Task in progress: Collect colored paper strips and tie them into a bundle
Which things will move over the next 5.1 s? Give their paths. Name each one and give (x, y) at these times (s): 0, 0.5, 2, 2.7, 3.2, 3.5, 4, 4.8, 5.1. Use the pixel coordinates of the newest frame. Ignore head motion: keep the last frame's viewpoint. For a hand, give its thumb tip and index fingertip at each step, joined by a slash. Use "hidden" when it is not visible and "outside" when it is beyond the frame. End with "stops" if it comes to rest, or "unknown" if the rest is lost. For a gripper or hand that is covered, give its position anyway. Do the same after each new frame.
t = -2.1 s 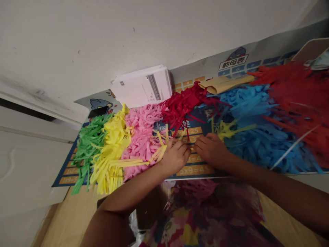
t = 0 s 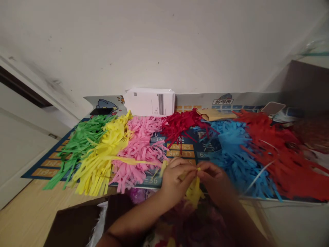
yellow fringed paper tassel: (192, 184) (182, 178) (182, 181) (169, 181) (173, 181) (175, 181) (180, 184) (183, 185) (183, 181)
left hand: (195, 170)/(197, 170) (182, 165)/(182, 168) (187, 158)/(185, 164) (177, 159)/(175, 164) (180, 156)/(178, 162) (183, 159)/(180, 166) (188, 162)/(187, 168) (191, 165)/(190, 170) (189, 163)/(193, 166)
right hand: (196, 172)/(198, 173) (203, 147)/(201, 149) (201, 160)/(197, 158) (188, 162)/(187, 163) (192, 166)/(189, 165) (189, 173)/(187, 175) (190, 163)/(186, 163) (195, 162)/(192, 163) (201, 161)/(202, 161)

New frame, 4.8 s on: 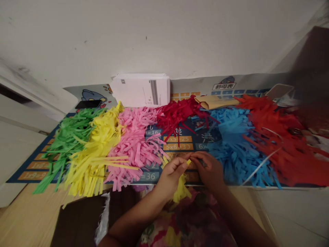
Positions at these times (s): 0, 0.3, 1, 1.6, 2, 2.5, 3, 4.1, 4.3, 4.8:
yellow fringed paper tassel: (181, 183) (181, 179) (188, 179) (187, 177) (186, 179) (186, 180) (184, 178) (193, 181) (186, 181) (181, 180)
thin gold twist tie: (272, 132) (272, 132) (272, 132) (272, 132) (272, 132) (272, 132) (272, 132) (281, 123) (291, 118) (190, 159)
left hand: (189, 162)/(189, 167) (187, 159)/(191, 162) (199, 160)/(204, 159) (201, 160)/(204, 158) (199, 161)/(200, 160) (197, 162)/(198, 163) (198, 164)/(196, 162) (201, 165)/(204, 166) (195, 162)/(192, 161) (185, 160)/(180, 158)
right hand: (193, 156)/(190, 157) (200, 156)/(201, 155) (206, 156)/(205, 157) (205, 159)/(206, 160) (201, 160)/(203, 162) (198, 160)/(200, 161) (201, 162)/(200, 163) (276, 117)/(278, 125) (282, 119)/(277, 125) (196, 161)/(192, 163)

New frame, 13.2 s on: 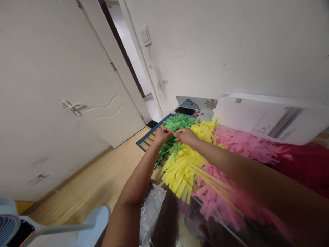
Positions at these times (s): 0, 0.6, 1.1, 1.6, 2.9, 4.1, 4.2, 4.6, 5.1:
green fringed paper sheet: (173, 132) (173, 133) (170, 129) (162, 106) (229, 92) outside outside outside outside
left hand: (174, 132)/(171, 133) (178, 135)/(172, 135) (167, 132)/(168, 129) (154, 87)/(158, 88) (238, 72)/(239, 71) outside outside outside outside
right hand: (173, 133)/(174, 135) (171, 131)/(173, 133) (177, 132)/(180, 134) (183, 129)/(184, 128) (315, 219)/(280, 187) unknown

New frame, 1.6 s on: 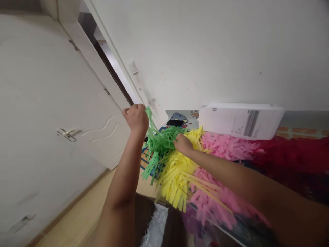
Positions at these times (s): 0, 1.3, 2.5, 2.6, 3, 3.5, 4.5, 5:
green fringed paper sheet: (150, 123) (193, 109) outside outside outside outside outside outside
left hand: (141, 110)/(145, 110) (193, 97)/(196, 95) outside outside outside (317, 245)/(320, 245) (297, 222)/(288, 219) outside
right hand: (172, 140)/(174, 140) (257, 194)/(236, 175) outside outside outside outside outside outside

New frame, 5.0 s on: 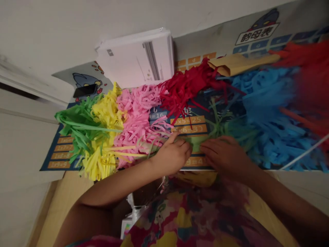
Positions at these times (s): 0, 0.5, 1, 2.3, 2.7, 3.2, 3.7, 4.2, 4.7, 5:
left hand: (188, 155)/(189, 152) (187, 146)/(185, 146) (179, 144)/(179, 145) (189, 145)/(186, 142) (182, 145)/(183, 145) (180, 140)/(178, 143) (187, 148)/(187, 148) (188, 147)/(186, 146) (183, 146)/(182, 147) (183, 145)/(182, 146)
right hand: (207, 155)/(201, 153) (200, 148)/(195, 140) (206, 142)/(205, 144) (203, 138)/(205, 143) (206, 140)/(203, 142) (205, 137)/(207, 139) (208, 145)/(200, 148) (203, 144)/(196, 147) (207, 140)/(207, 143) (207, 140)/(209, 143)

